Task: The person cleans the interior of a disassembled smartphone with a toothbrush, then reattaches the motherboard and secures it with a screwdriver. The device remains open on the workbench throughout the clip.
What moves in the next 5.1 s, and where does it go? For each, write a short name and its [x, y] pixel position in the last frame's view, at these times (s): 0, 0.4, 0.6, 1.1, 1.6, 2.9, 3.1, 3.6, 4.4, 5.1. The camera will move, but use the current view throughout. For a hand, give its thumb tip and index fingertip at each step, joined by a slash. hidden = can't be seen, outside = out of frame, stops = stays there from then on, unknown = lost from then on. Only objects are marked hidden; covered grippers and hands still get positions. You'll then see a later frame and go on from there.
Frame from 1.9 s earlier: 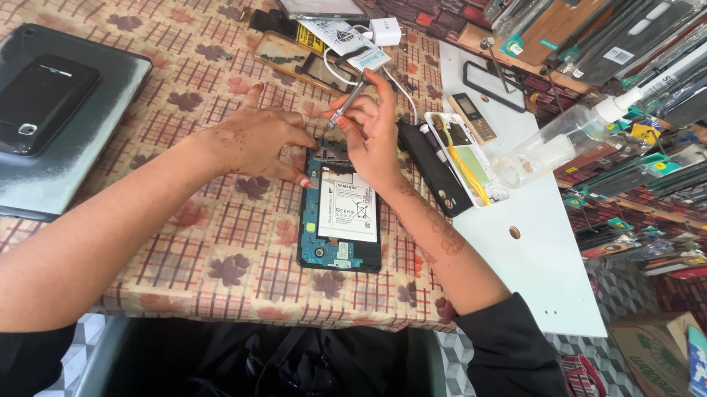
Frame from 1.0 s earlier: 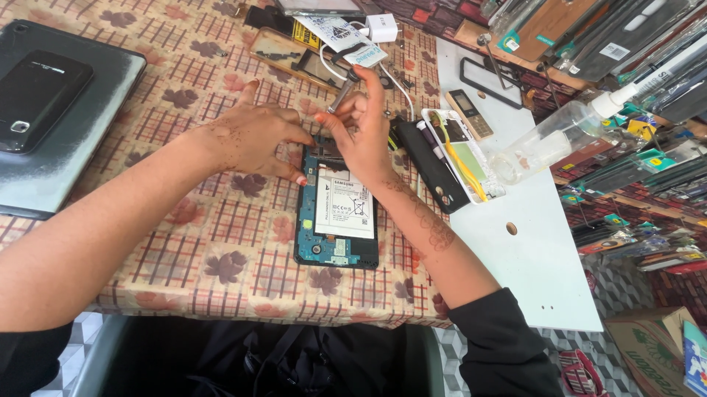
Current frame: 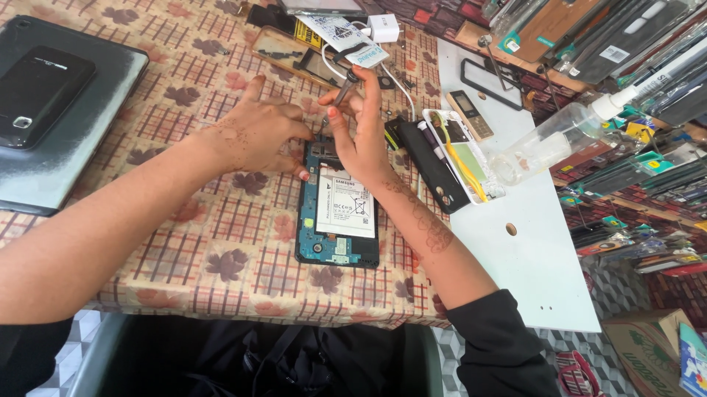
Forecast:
silver precision screwdriver: [339, 98] [339, 99] [328, 99] [318, 100] [337, 103] [322, 107] [329, 107] [327, 108] [336, 102] [336, 102]
right hand: [327, 109]/[357, 69] [319, 112]/[357, 66] [316, 111]/[339, 65] [312, 107]/[326, 74] [337, 96]/[361, 78] [306, 111]/[335, 94] [322, 98]/[345, 87] [316, 105]/[342, 94] [333, 88]/[356, 74] [324, 88]/[360, 73]

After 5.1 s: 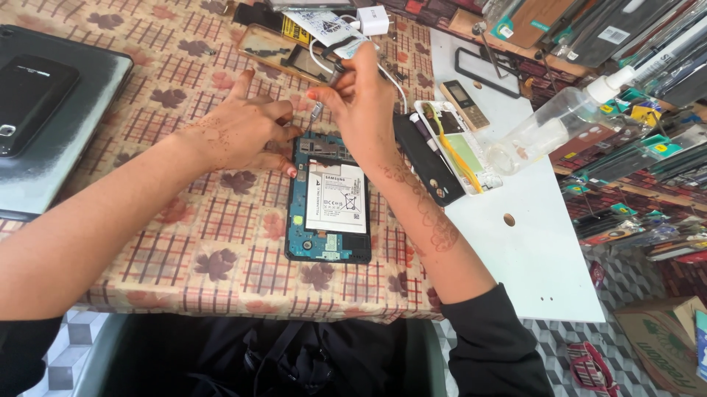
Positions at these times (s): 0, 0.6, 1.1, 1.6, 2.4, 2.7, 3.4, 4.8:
silver precision screwdriver: [324, 98] [349, 97] [297, 123] [313, 110] [402, 104] [393, 109] [389, 111] [388, 115]
left hand: [288, 178]/[292, 140] [275, 141]/[277, 119] [246, 112]/[245, 110] [266, 121]/[261, 110] [327, 186]/[342, 158] [328, 183]/[341, 159] [326, 187]/[340, 160] [327, 189]/[341, 159]
right hand: [311, 84]/[346, 67] [356, 77]/[383, 70] [294, 114]/[315, 85] [314, 98]/[333, 71] [409, 92]/[433, 74] [399, 95]/[424, 82] [391, 102]/[416, 84] [392, 105]/[415, 86]

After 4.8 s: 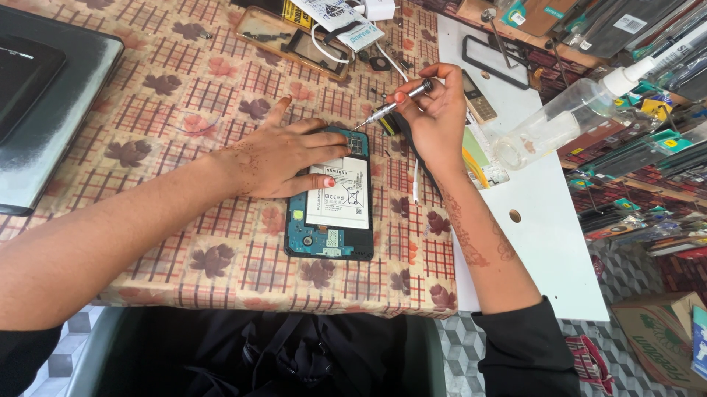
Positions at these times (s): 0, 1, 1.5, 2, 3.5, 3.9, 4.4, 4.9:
silver precision screwdriver: [393, 105] [393, 106] [395, 103] [390, 104] [360, 97] [377, 101] stops
left hand: [328, 182]/[343, 151] [330, 182]/[345, 150] [336, 183]/[345, 145] [334, 184]/[344, 148] [336, 183]/[343, 150] [331, 184]/[343, 149] [333, 164]/[345, 128] [333, 161]/[340, 132]
right hand: [398, 95]/[422, 74] [396, 95]/[419, 75] [398, 93]/[421, 74] [391, 95]/[412, 73] [347, 105]/[374, 68] [361, 105]/[395, 70] [363, 112]/[396, 74] [375, 92]/[407, 65]

